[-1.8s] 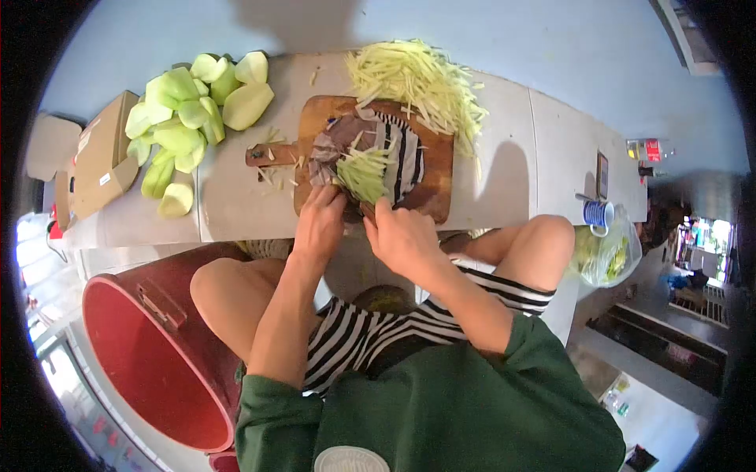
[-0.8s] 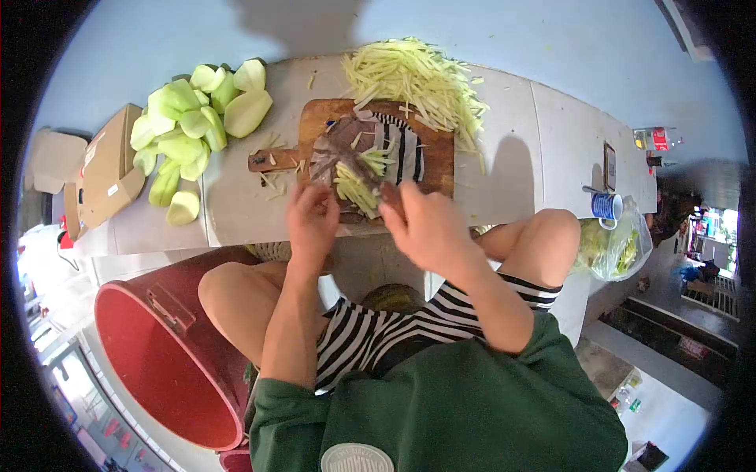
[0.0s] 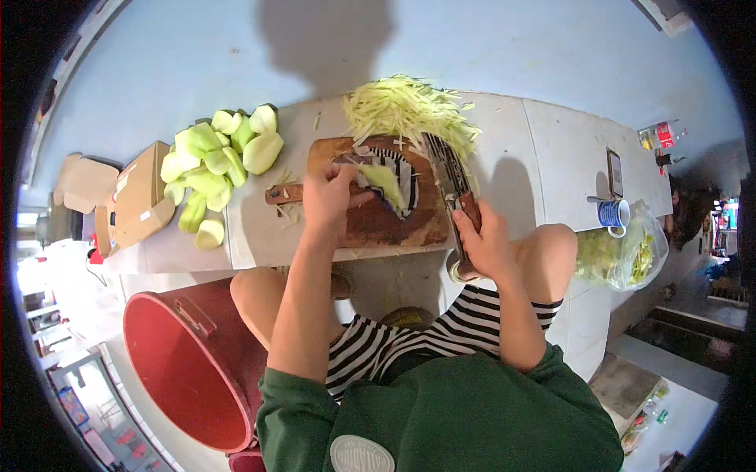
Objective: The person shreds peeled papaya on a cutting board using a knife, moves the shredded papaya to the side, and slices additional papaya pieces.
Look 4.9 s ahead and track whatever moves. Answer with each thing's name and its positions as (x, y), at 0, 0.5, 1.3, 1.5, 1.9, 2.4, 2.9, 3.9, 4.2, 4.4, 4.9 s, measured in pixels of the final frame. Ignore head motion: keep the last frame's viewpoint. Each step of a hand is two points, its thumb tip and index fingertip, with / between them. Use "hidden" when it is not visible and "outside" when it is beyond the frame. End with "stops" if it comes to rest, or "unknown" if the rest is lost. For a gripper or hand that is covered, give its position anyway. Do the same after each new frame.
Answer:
large knife with wooden handle: (451, 177) (392, 209) (395, 80) (422, 29) (404, 112) (442, 95) (427, 97) (396, 179) (397, 181) (397, 190) (393, 191)
striped and brown cloth: (380, 171) (327, 154) (367, 172) (376, 180) (379, 172) stops
small bunch of shredded papaya: (382, 181) (416, 153) hidden hidden hidden hidden hidden hidden hidden hidden hidden
large peeled papaya piece: (262, 152) (262, 152) (262, 152) (262, 152) (262, 152) (262, 152) (265, 141) (372, 179) (377, 191) (375, 194) (369, 198)
left hand: (351, 165)/(357, 172) (311, 129)/(317, 135) (313, 173)/(318, 177) (320, 206)/(321, 204) (343, 173)/(341, 133) (381, 122)/(420, 87) (269, 144)/(257, 123) (361, 176)/(360, 174) (376, 191)/(361, 178) (380, 202)/(359, 183) (376, 206)/(354, 185)
right hand: (455, 213)/(466, 221) (410, 228)/(423, 227) (423, 85)/(425, 74) (440, 61)/(451, 56) (443, 129)/(442, 115) (452, 113)/(443, 102) (462, 110)/(453, 93) (420, 207)/(418, 182) (423, 214)/(423, 192) (418, 219)/(422, 199) (414, 227)/(419, 204)

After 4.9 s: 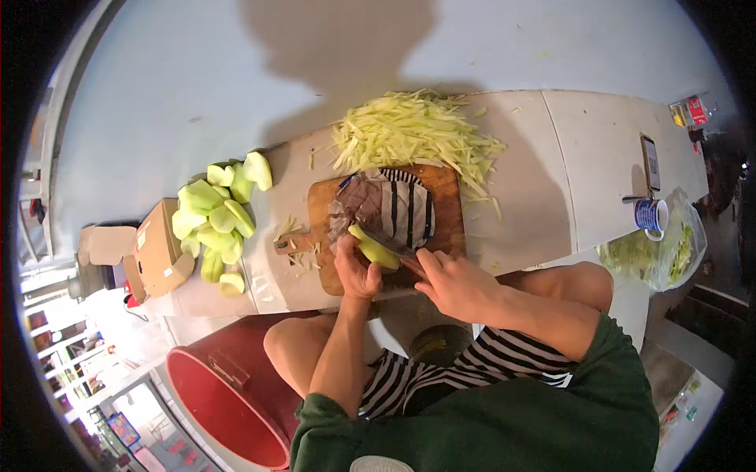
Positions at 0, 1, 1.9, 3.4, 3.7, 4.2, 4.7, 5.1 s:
large knife with wooden handle: (395, 247) (386, 261) (383, 239) (385, 247) (382, 262) (388, 248) (385, 267) (386, 253)
right hand: (420, 287)/(425, 257) (426, 307)/(426, 273) (410, 274)/(421, 263) (411, 275)/(421, 263) (421, 304)/(432, 286) (417, 274)/(427, 264) (421, 305)/(433, 292) (412, 282)/(422, 272)

